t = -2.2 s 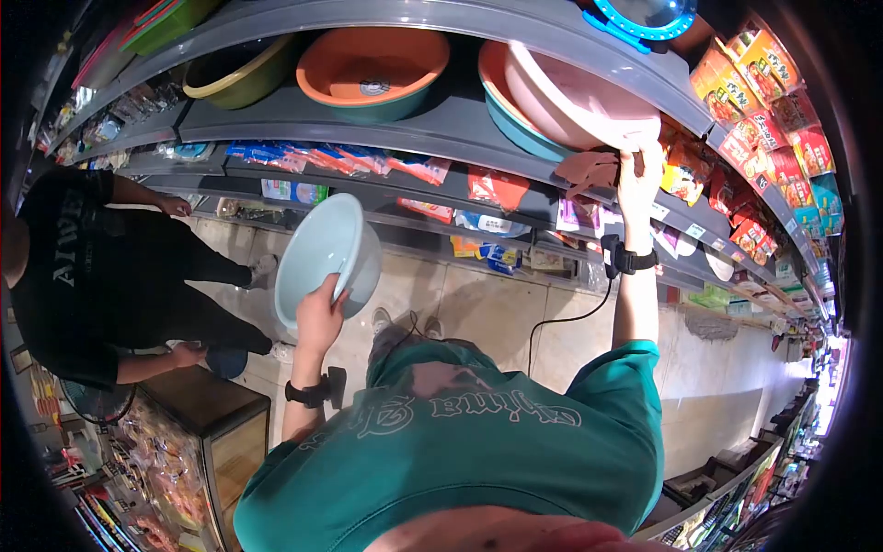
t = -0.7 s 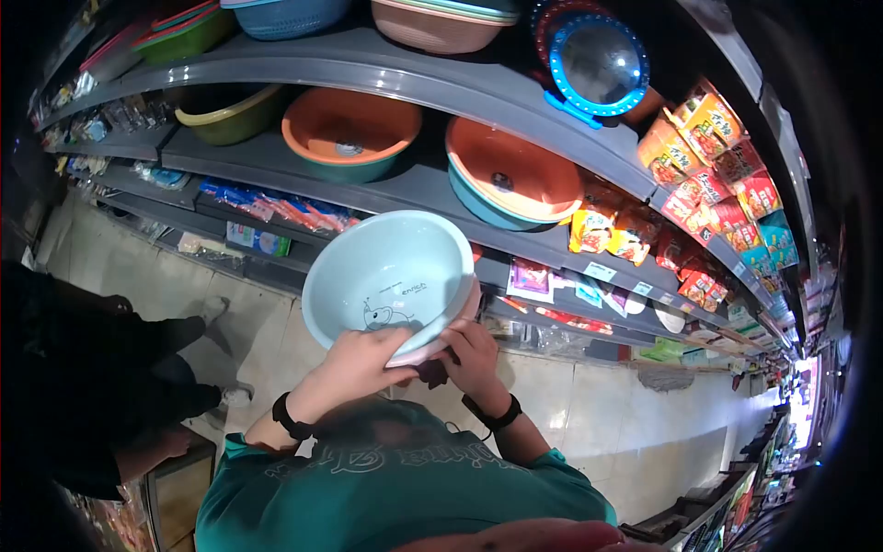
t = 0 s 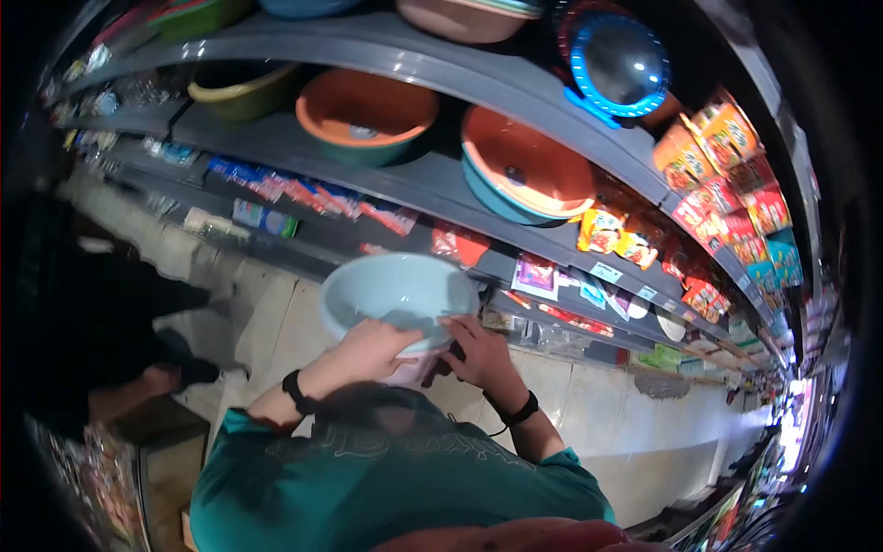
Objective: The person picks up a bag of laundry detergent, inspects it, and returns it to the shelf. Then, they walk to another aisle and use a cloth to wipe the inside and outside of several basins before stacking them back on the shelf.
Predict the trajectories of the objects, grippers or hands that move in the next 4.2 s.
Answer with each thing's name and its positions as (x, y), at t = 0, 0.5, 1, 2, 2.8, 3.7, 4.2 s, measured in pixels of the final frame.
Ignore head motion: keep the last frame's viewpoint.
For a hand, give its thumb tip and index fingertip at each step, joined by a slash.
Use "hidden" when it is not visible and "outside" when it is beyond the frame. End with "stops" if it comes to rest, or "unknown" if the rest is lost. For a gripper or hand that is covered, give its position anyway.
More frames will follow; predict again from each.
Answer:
light blue basin with elephant print: (400, 301) (418, 295) (403, 282) (365, 263) (414, 280) (523, 317) (525, 288)
pink basin: (411, 368) (411, 369) (380, 352) hidden hidden hidden hidden
dark brown cloth: (444, 364) (453, 378) (445, 363) (393, 363) (388, 376) (459, 415) (474, 395)
left hand: (409, 360)/(413, 341) (414, 368)/(413, 342) (315, 254)/(347, 286) (311, 222)/(316, 210) (323, 197)/(336, 180) (338, 147)/(336, 136) (340, 142)/(332, 130)
right hand: (443, 352)/(447, 321) (462, 347)/(464, 331) (465, 337)/(459, 321) (425, 318)/(427, 311) (433, 365)/(439, 363) (531, 404)/(538, 390) (551, 372)/(550, 359)

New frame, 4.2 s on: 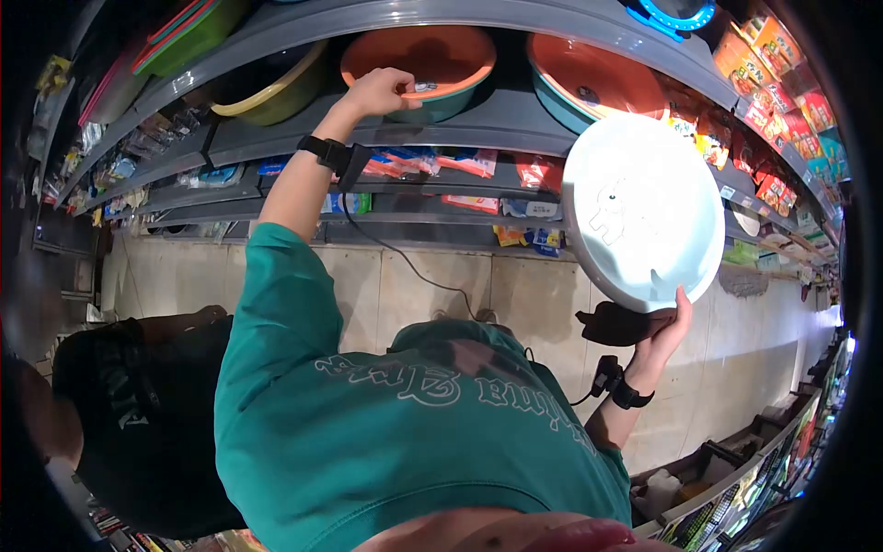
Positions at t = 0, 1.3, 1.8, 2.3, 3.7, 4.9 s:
light blue basin with elephant print: (644, 211) (661, 220) (677, 217) (685, 212) (601, 74) (602, 82)
dark brown cloth: (618, 324) (644, 323) (655, 320) (658, 313) (610, 147) (465, 160)
nested orange and teal basins: (419, 70) (421, 68) (424, 71) (421, 65) (429, 67) (437, 64)
left hand: (416, 104)/(402, 94) (422, 86)/(423, 78) (433, 105)/(458, 89) (416, 86)/(444, 63) (402, 102)/(408, 94) (419, 93)/(427, 83)
right hand: (684, 290)/(677, 276) (696, 288)/(690, 276) (710, 291)/(704, 279) (714, 284)/(705, 267) (620, 101)/(613, 105) (463, 123)/(456, 90)

